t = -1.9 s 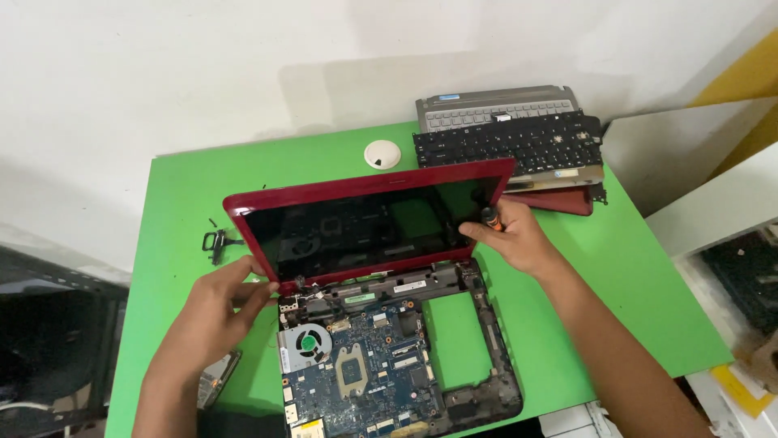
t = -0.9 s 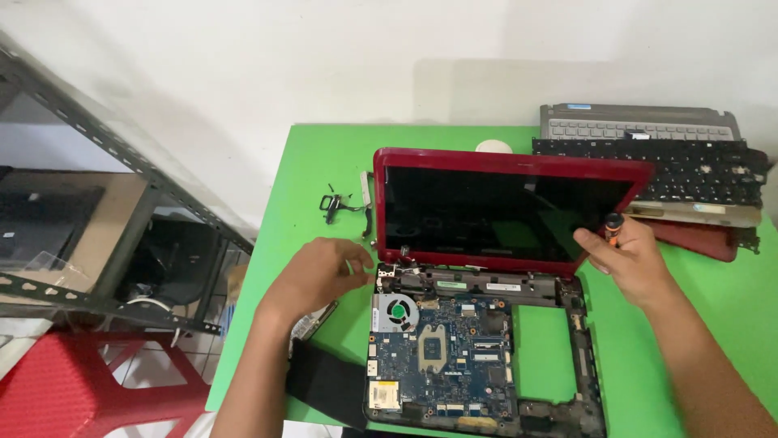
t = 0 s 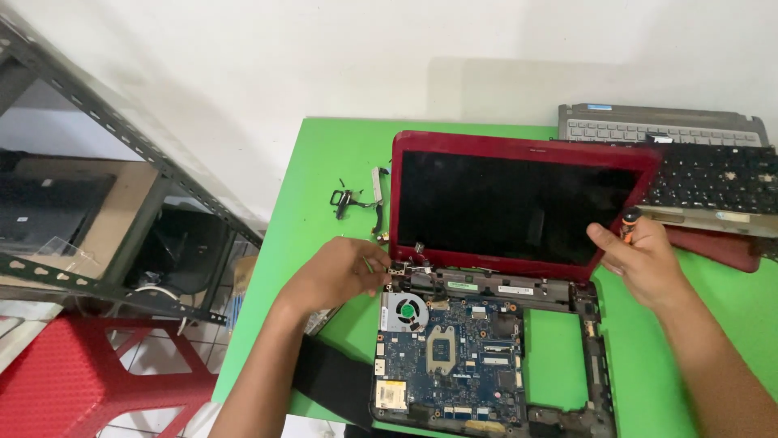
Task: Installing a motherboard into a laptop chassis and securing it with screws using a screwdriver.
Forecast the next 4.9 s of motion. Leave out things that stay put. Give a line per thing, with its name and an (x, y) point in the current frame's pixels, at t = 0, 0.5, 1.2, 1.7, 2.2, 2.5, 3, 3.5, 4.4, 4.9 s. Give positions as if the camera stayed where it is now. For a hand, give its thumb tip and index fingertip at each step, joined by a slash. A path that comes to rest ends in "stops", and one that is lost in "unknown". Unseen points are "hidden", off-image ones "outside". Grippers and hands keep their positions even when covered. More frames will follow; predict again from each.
orange and black screwdriver: (628, 226) (627, 227) (630, 236) (634, 230) (631, 233) (631, 232) (631, 233) (629, 232) (612, 218) (602, 229)
left hand: (387, 277)/(389, 272) (388, 269)/(387, 280) (387, 272)/(389, 273) (392, 267)/(390, 270) (412, 286)/(412, 281) (444, 307)/(427, 291) outside/(470, 307) outside/(474, 313) outside/(475, 319) (450, 435)/(468, 306)
right hand: (592, 232)/(630, 256) (589, 230)/(628, 254) (595, 241)/(630, 256) (596, 239)/(631, 267) (594, 237)/(630, 263) (594, 236)/(631, 256) (595, 236)/(618, 250) (593, 232)/(622, 251) (577, 218)/(590, 227) (571, 230)/(588, 230)

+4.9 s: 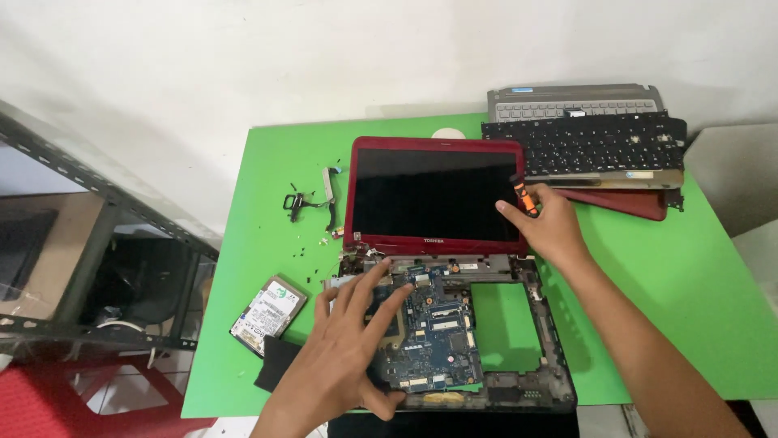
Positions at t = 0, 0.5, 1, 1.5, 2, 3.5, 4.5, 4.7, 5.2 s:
blue motherboard with fan: (407, 333) (393, 298) (309, 267) (281, 272) (258, 270) (247, 284) (267, 279) (257, 282) (289, 267)
orange and black screwdriver: (526, 200) (529, 209) (537, 205) (404, 311) (368, 311) (367, 300) (366, 282) (383, 286) (378, 297)
left hand: (408, 405)/(409, 285) (381, 363)/(391, 259) (282, 315)/(312, 243) (233, 304)/(272, 274) (189, 292)/(269, 248) (189, 310)/(263, 261) (217, 316)/(281, 274) (202, 314)/(278, 266) (248, 315)/(287, 287)
right hand: (499, 205)/(516, 203) (503, 209)/(521, 208) (508, 208)/(511, 204) (388, 326)/(383, 317) (361, 316)/(353, 292) (346, 312)/(351, 308) (345, 309)/(355, 315) (368, 312)/(375, 311) (365, 312)/(365, 304)

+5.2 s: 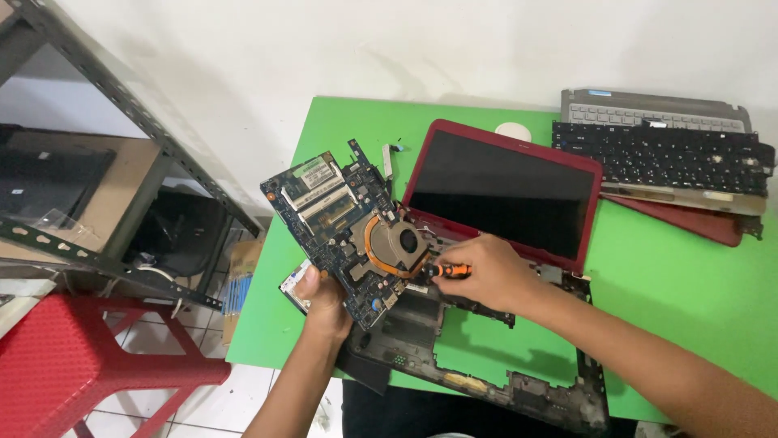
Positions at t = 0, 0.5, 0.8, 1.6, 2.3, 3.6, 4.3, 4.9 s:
blue motherboard with fan: (349, 234) (352, 235) (349, 237) (349, 236) (383, 259) (463, 216) (479, 185) (488, 223)
orange and black screwdriver: (451, 270) (450, 280) (452, 290) (461, 272) (405, 158) (476, 279) (509, 274) (534, 317)
left hand: (306, 273)/(340, 254) (313, 277)/(343, 261) (310, 278)/(342, 263) (309, 271)/(350, 252) (371, 322)/(385, 242) (467, 222)/(442, 186) (454, 233)/(443, 208) (370, 231)/(371, 230)
right hand: (436, 283)/(435, 275) (441, 284)/(440, 278) (440, 300)/(452, 285) (447, 288)/(449, 279) (409, 179)/(419, 185) (429, 314)/(472, 218) (501, 251)/(505, 199) (529, 277)/(529, 250)

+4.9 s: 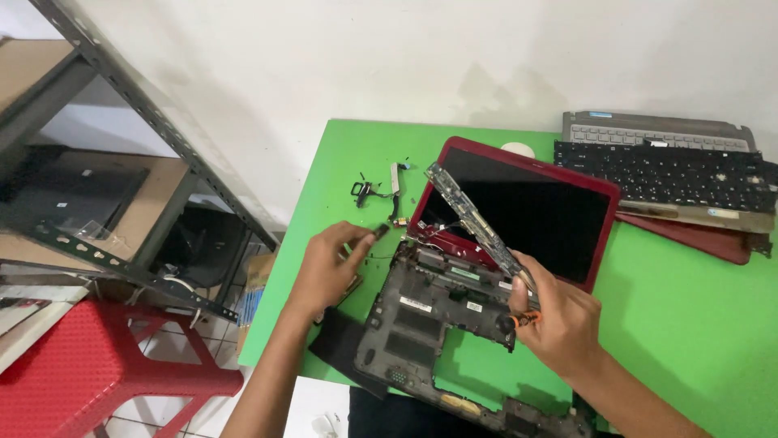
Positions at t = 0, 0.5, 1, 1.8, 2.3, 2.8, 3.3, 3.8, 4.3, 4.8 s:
blue motherboard with fan: (480, 231) (490, 245) (493, 248) (489, 264) (488, 262) (477, 283) (465, 316) (467, 337) (461, 315) (462, 312)
orange and black screwdriver: (523, 320) (539, 329) (552, 330) (561, 349) (554, 352) (552, 365) (544, 406) (536, 408) (527, 377) (538, 365)
small black speaker with wire: (381, 231) (348, 187) (358, 191) (343, 220) (321, 219) stops
left hand: (372, 238)/(374, 238) (342, 195)/(352, 200) (359, 211)/(354, 195) (422, 239)/(439, 227) (392, 194)/(393, 197) (405, 190)/(407, 197) (419, 274)/(421, 268) (427, 286)/(422, 282) (419, 262)/(422, 247) (472, 300)/(468, 269)
right hand: (518, 282)/(518, 257) (534, 292)/(539, 268) (543, 293)/(544, 274) (549, 309)/(549, 292) (547, 312)/(546, 291) (541, 331)/(534, 305) (518, 383)/(509, 349) (533, 383)/(507, 362) (521, 353)/(498, 333) (548, 317)/(512, 314)

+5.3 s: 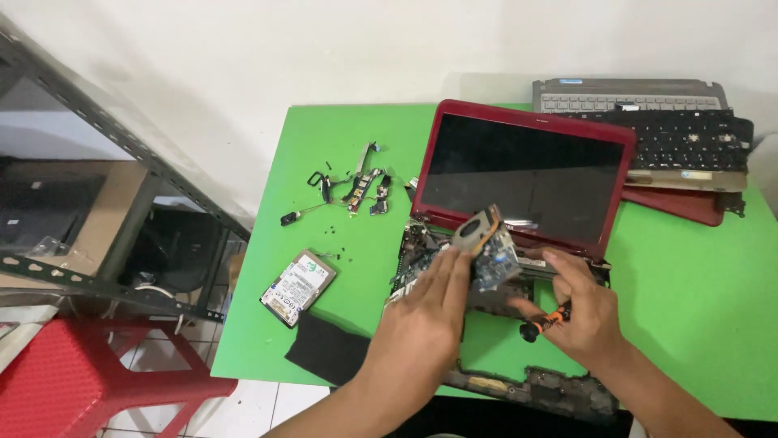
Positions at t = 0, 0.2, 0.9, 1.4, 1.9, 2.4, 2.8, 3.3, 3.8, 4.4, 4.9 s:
red laptop with open chassis: (508, 248) (508, 248) (508, 248) (508, 248) (508, 248) (508, 248) (508, 248) (508, 248) (510, 247) (497, 233) (496, 228)
blue motherboard with fan: (459, 263) (416, 211) (335, 227) (367, 254) (452, 310) (460, 314) (450, 318) (451, 319) (450, 318) (452, 309) (451, 304)
orange and black screwdriver: (547, 321) (535, 324) (519, 334) (509, 336) (560, 314) (536, 313) (529, 325) (528, 347) (523, 345) (514, 324) (510, 307)
left hand: (433, 304)/(463, 254) (401, 257)/(405, 224) (308, 201)/(309, 200) (335, 251)/(336, 246) (424, 321)/(429, 311) (451, 379)/(463, 371) (396, 328)/(381, 289) (395, 288)/(398, 262) (440, 161)/(422, 146) (422, 143)/(428, 138) (413, 148)/(418, 145)
right hand: (516, 303)/(551, 253) (508, 303)/(523, 263) (501, 306)/(497, 289) (494, 316)/(483, 296) (525, 299)/(515, 266) (504, 311)/(495, 286) (496, 326)/(488, 296) (492, 349)/(490, 311) (490, 356)/(491, 310) (492, 352)/(491, 294) (490, 325)/(493, 289)

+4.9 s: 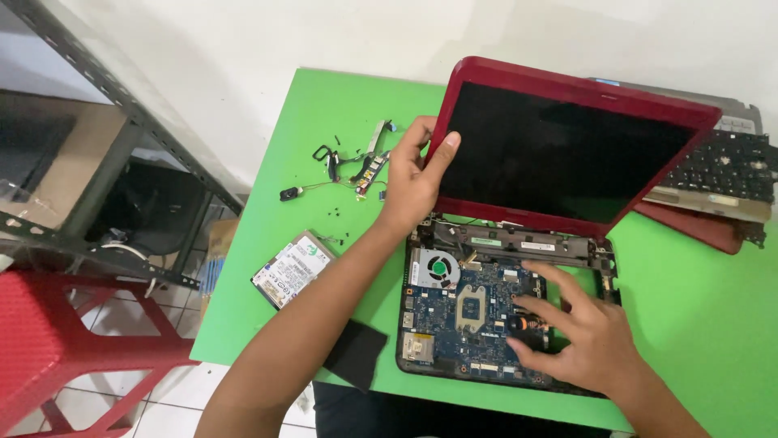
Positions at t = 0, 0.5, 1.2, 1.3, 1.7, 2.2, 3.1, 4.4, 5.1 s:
orange and black screwdriver: (530, 322) (512, 333) (523, 331) (518, 331) (510, 329) (538, 329) (670, 213) (665, 208) (665, 207)
left hand: (455, 136)/(458, 133) (456, 137)/(460, 135) (447, 143)/(449, 145) (446, 145)/(449, 145) (444, 151)/(445, 153) (439, 148)/(436, 160) (450, 146)/(467, 127) (416, 213)/(428, 207) (412, 232)/(426, 214)
right hand: (506, 340)/(513, 301) (487, 348)/(487, 281) (499, 339)/(523, 281) (499, 338)/(525, 289) (493, 336)/(520, 279) (515, 335)/(531, 279) (619, 201)/(660, 224) (619, 213)/(624, 206) (628, 201)/(655, 226)

